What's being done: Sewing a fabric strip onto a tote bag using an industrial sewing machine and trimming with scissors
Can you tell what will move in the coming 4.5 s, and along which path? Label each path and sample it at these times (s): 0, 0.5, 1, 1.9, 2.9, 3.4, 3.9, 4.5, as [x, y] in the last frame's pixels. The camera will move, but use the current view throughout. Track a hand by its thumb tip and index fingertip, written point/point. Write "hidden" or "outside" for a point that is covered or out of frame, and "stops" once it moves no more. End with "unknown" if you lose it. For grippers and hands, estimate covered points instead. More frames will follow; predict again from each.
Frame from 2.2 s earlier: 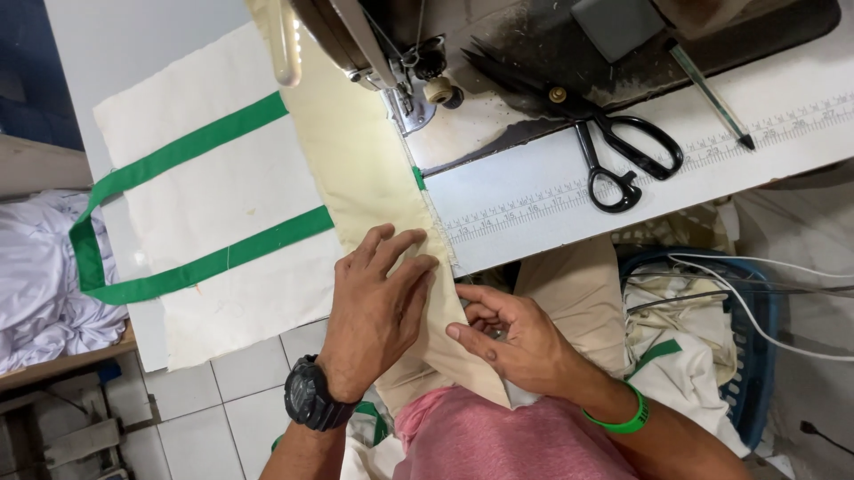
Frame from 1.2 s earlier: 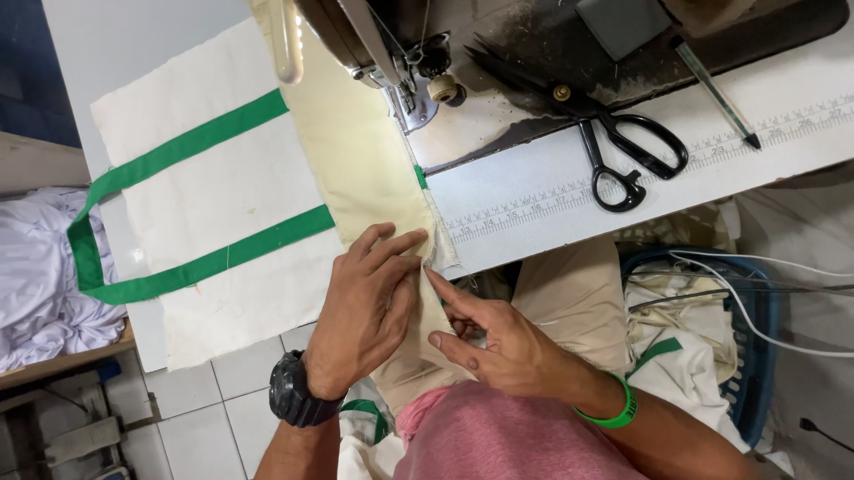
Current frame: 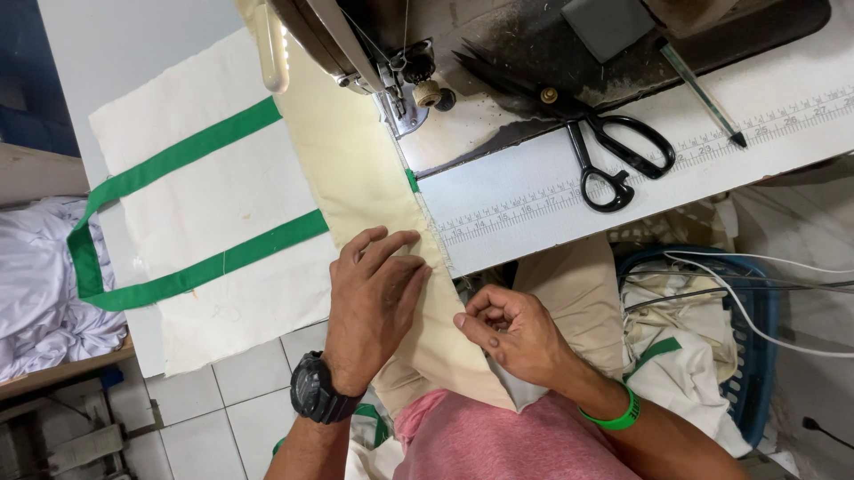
cream fabric strip: [355, 163] [352, 159] [329, 149] [314, 202] [316, 186] [322, 189] stops
white tote bag panel with green handle: [213, 204] [206, 199] [186, 207] [192, 306] [212, 262] [238, 260] [219, 262] [223, 259]
left hand: [424, 266]/[423, 265] [423, 265]/[421, 261] [417, 271]/[415, 264] [373, 268]/[331, 199] [314, 118]/[314, 122] [296, 134]/[296, 148] [321, 112]/[331, 112] [312, 106]/[306, 107]
right hand: [461, 322]/[464, 322] [496, 385]/[502, 369] unknown

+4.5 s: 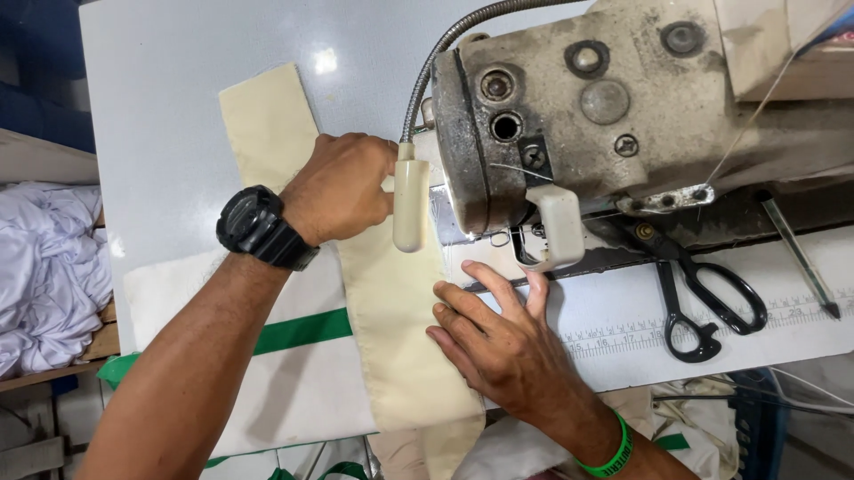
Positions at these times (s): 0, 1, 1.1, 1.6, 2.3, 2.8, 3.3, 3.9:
cream fabric strip: [395, 296] [414, 305] [405, 297] [392, 268] [395, 256] [402, 257] stops
white tote bag panel with green handle: [274, 373] [233, 390] [235, 399] [231, 367] [224, 348] [222, 349] [234, 346] [237, 342]
left hand: [386, 193]/[379, 194] [414, 245]/[402, 240] [428, 308]/[432, 282] [423, 304]/[411, 244] [431, 285]/[410, 197] [433, 282]/[412, 207] [454, 304]/[421, 209] [454, 305]/[426, 213]
right hand: [432, 327]/[440, 311] [434, 333]/[443, 320] [435, 336]/[438, 317] [504, 339]/[487, 302] [464, 369]/[464, 347] stops

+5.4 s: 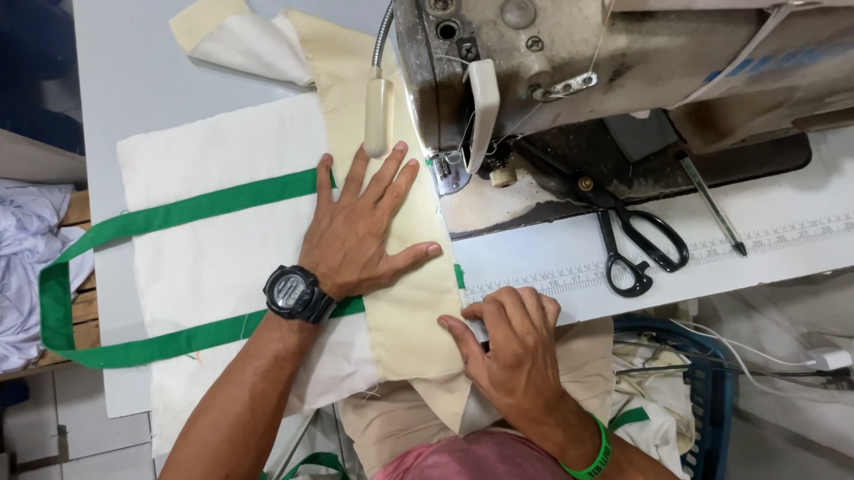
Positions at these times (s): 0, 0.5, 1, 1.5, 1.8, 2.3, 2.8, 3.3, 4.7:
cream fabric strip: [400, 207] [401, 204] [406, 204] [407, 202] [407, 202] [408, 193] [413, 183] stops
white tote bag panel with green handle: [240, 264] [240, 261] [239, 255] [240, 255] [240, 256] [249, 237] [252, 224] stops
left hand: [439, 248]/[414, 160] [425, 234]/[416, 161] [430, 238]/[412, 163] [426, 234]/[422, 168] [431, 240]/[416, 162] [448, 238]/[425, 154] [449, 222]/[424, 147] [447, 224]/[425, 146] [448, 224]/[425, 139]
right hand: [441, 320]/[469, 319] [452, 312]/[475, 321] [453, 306]/[476, 317] [450, 307]/[475, 319] [449, 309]/[475, 318] [455, 299]/[456, 271] [454, 283]/[458, 259] stops

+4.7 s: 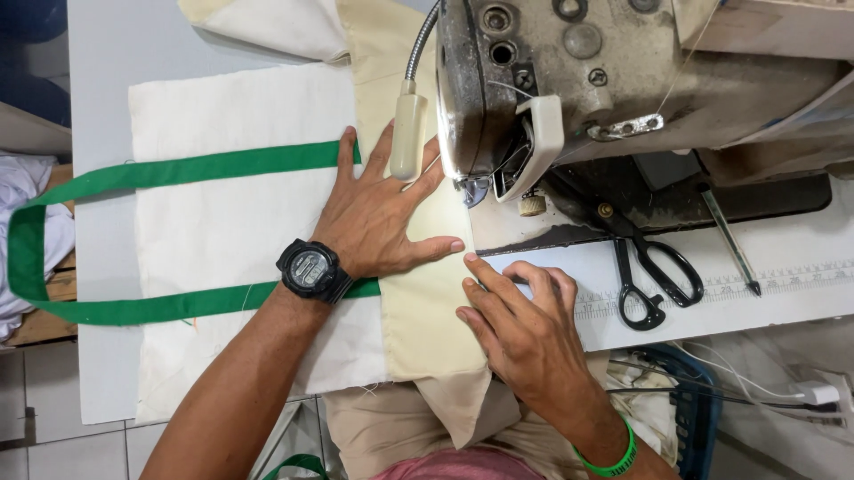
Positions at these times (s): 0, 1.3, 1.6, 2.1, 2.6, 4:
cream fabric strip: [424, 200] [426, 189] [421, 171] [408, 171] [417, 200] [465, 245]
white tote bag panel with green handle: [248, 232] [248, 214] [244, 198] [236, 202] [252, 249] [308, 261]
left hand: [461, 245]/[442, 152] [458, 235]/[448, 138] [454, 214]/[440, 119] [434, 214]/[406, 142] [399, 356]/[410, 327] [428, 340]/[458, 325]
right hand: [461, 309]/[468, 285] [458, 293]/[469, 274] [454, 275]/[465, 255] [490, 352]/[491, 313] [454, 438]/[459, 385] outside/[396, 479]

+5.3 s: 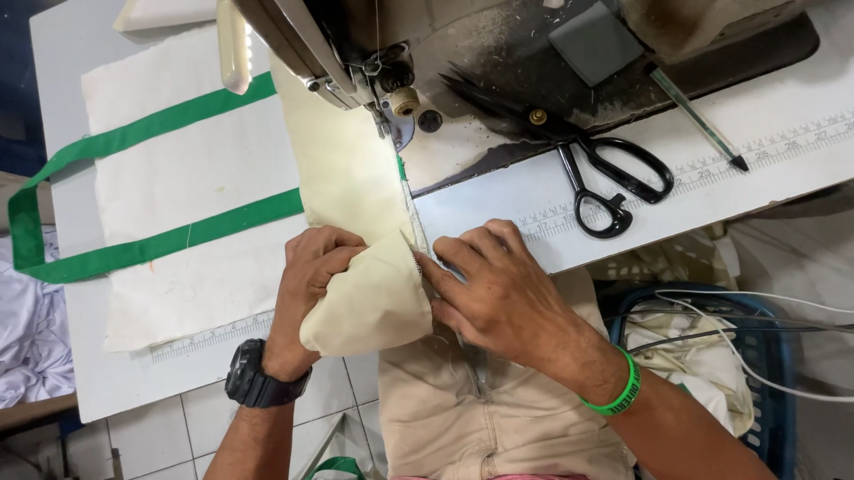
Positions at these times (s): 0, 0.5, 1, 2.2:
cream fabric strip: [334, 133] [346, 138] [352, 139] [337, 130]
white tote bag panel with green handle: [198, 176] [218, 169] [230, 163] [207, 166]
left hand: [374, 276]/[380, 263] [382, 283]/[385, 249] [381, 282]/[400, 262] [373, 318]/[381, 257]
right hand: [425, 297]/[418, 261] [428, 289]/[422, 258] [447, 286]/[440, 258] [430, 289]/[425, 263]

